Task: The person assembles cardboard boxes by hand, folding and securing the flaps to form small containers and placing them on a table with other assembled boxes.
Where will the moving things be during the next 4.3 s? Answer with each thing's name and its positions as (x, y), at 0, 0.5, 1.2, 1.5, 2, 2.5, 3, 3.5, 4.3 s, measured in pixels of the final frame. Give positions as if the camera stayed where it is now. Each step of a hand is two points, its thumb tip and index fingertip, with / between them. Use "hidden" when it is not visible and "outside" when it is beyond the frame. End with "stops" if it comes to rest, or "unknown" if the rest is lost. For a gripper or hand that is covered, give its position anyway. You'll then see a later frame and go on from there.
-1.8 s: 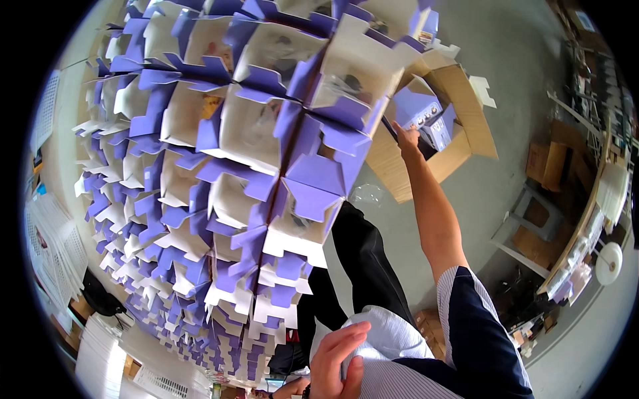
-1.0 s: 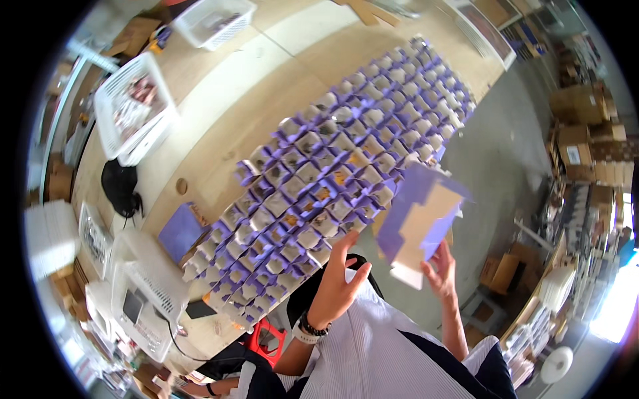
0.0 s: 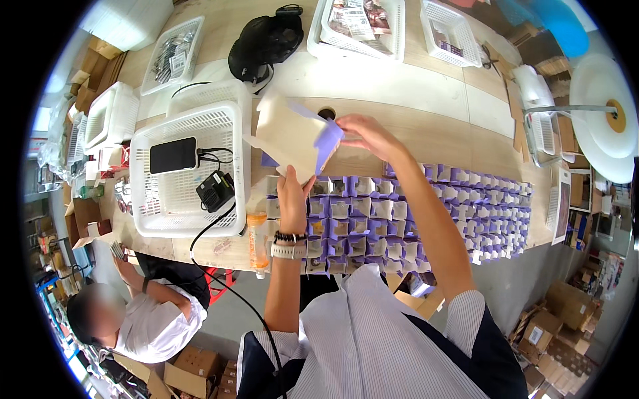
open purple display box: (295, 135) (298, 142) (292, 138) (315, 133) (313, 133) (322, 136) stops
closed purple display box: (271, 160) (271, 160) (292, 163) (316, 157) (315, 157) (321, 160) stops
small purple printed box: (390, 170) (390, 170) (390, 170) (390, 170) (390, 170) (387, 162) (392, 187) (386, 293) (360, 320)
left hand: (290, 165)/(302, 161) (305, 178)/(311, 177) (265, 162)/(266, 144) (280, 158)/(287, 149) (271, 164)/(278, 147) (311, 226)/(314, 195) (362, 246)/(364, 214) (369, 318)/(373, 284) (353, 323)/(362, 292)
right hand: (340, 119)/(334, 120) (324, 135)/(331, 114) (336, 130)/(328, 134) (355, 122)/(347, 127) (359, 142)/(357, 138) (390, 172)/(389, 153) (400, 206)/(406, 173) (404, 304)/(426, 269) (372, 335)/(394, 308)

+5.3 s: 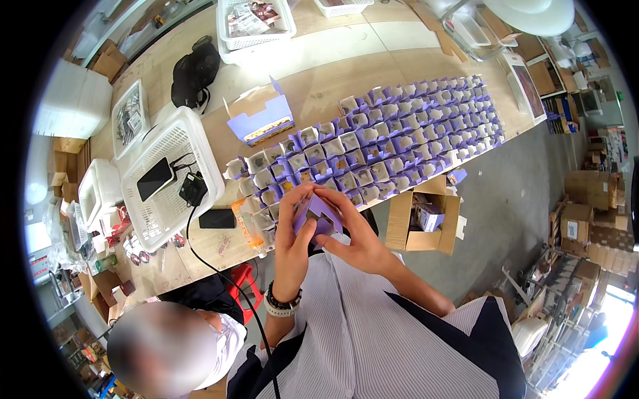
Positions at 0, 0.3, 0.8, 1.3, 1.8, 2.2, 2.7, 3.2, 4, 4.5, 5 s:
small purple printed box: (316, 216) (315, 215) (319, 217) (320, 212) (318, 217) (308, 216) (312, 229) (313, 227) (301, 202) (309, 204) (309, 205)
left hand: (312, 223)/(308, 187) (308, 234)/(305, 183) (299, 241)/(304, 182) (312, 228)/(302, 192) (308, 231)/(300, 199) (285, 217)/(291, 196) (301, 252)/(304, 223) (304, 236)/(302, 200) (311, 224)/(279, 198) (314, 224)/(286, 205) (310, 225)/(284, 213)
right hand: (319, 241)/(317, 189) (317, 245)/(314, 186) (324, 230)/(320, 181) (328, 224)/(320, 181) (327, 232)/(317, 187) (324, 243)/(305, 208) (319, 245)/(310, 217) (320, 238)/(318, 200) (317, 218)/(323, 207) (323, 220)/(328, 201) (316, 224)/(316, 171)

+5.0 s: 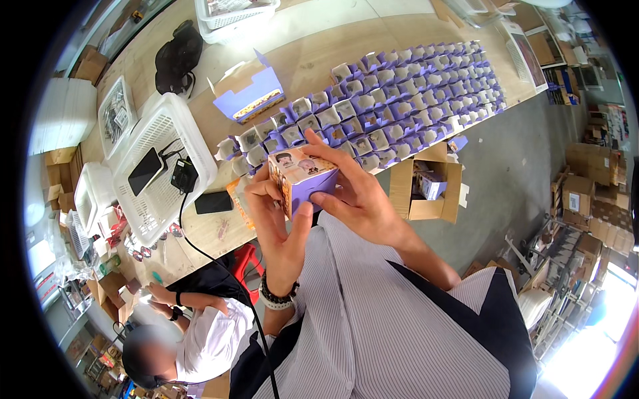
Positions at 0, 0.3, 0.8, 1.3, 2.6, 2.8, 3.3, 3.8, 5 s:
small purple printed box: (303, 181) (303, 182) (303, 180) (308, 177) (316, 187) (321, 186) (327, 187) (325, 198) (312, 201)
left hand: (306, 202)/(276, 192) (306, 203)/(276, 191) (302, 196)/(277, 190) (308, 187)/(283, 180) (295, 190)/(285, 158) (314, 196)/(296, 156) (336, 208)/(297, 164) (333, 237)/(300, 170) (350, 218)/(295, 171)
right hand: (313, 201)/(309, 142) (314, 203)/(311, 141) (315, 195)/(308, 142) (320, 189)/(316, 136) (331, 186)/(316, 153) (337, 184)/(322, 154) (339, 218)/(334, 145) (338, 239)/(339, 158) (353, 227)/(350, 141)

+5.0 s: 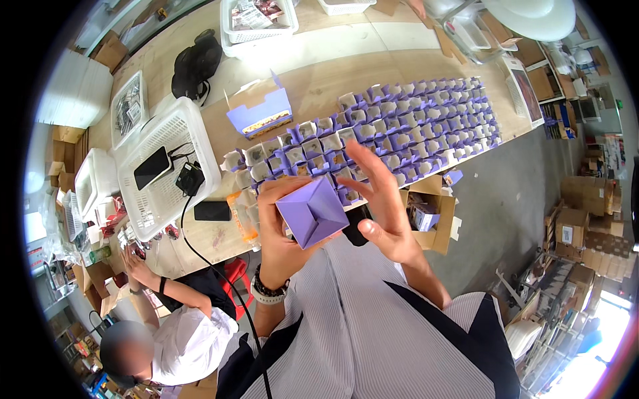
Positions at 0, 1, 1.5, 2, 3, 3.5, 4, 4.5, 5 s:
small purple printed box: (312, 211) (329, 220) (330, 218) (324, 215) (328, 229) (333, 230) (328, 216) (334, 193) (327, 107)
left hand: (344, 232)/(300, 182) (332, 237)/(325, 190) (327, 232)/(328, 188) (329, 242)/(319, 188) (345, 268)/(326, 196) (350, 266)/(334, 197) (340, 251)/(312, 175) (331, 221)/(315, 179) (316, 198)/(298, 166)
right hand: (348, 236)/(351, 159) (348, 230)/(343, 198) (345, 222)/(343, 193) (347, 228)/(345, 205) (355, 244)/(361, 220) (361, 247)/(365, 224) (345, 250)/(348, 189) (347, 210)/(331, 174) (334, 120)/(328, 98)

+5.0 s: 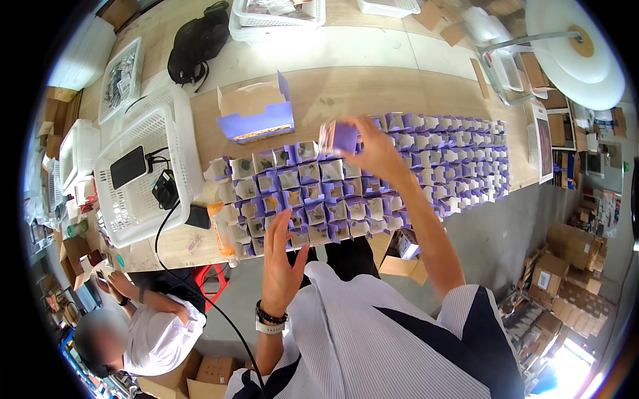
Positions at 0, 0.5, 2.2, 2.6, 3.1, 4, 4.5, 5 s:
small purple printed box: (338, 138) (332, 123) (337, 128) stops
small purple printed box: hidden hidden (329, 160) (310, 268) (300, 315) (309, 334) (316, 335) (328, 329)
left hand: (305, 246)/(291, 211) (313, 242)/(305, 211) (294, 232)/(284, 191) (307, 283)/(312, 232) (274, 331)/(284, 264) (304, 358)/(315, 287) (297, 336)/(302, 318) (324, 337)/(323, 320)
right hand: (343, 153)/(343, 124) (333, 132)/(328, 114) (365, 198)/(361, 186) (347, 298)/(346, 293) (308, 337)/(339, 331) (324, 344)/(322, 328) (336, 350)/(350, 332) (341, 321)/(361, 316)

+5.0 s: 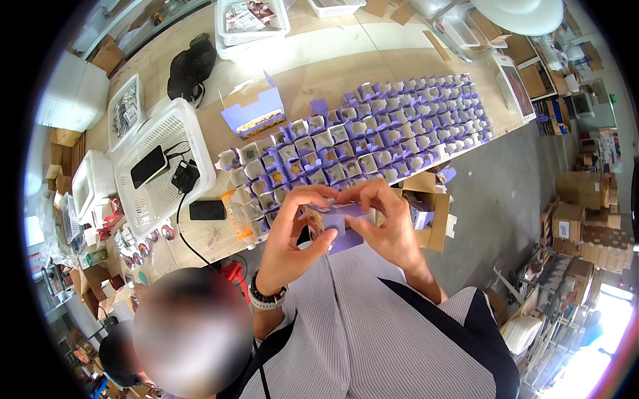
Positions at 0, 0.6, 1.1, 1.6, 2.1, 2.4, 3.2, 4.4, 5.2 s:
small purple printed box: (334, 225) (328, 228) (333, 226) (324, 209) (330, 207) (326, 200) (319, 189) (323, 191) (322, 194)
left hand: (332, 234)/(325, 204) (322, 222)/(321, 197) (328, 218)/(324, 197) (327, 232)/(304, 182) (335, 235)/(326, 190) (323, 228)/(322, 179) (313, 213)/(320, 177) stops
right hand: (346, 220)/(361, 205) (332, 236)/(329, 203) (336, 237)/(324, 200) (337, 229)/(328, 183) (345, 220)/(334, 184) (339, 219)/(338, 188) (337, 211)/(348, 198) (339, 203)/(349, 188) (332, 203)/(347, 188)

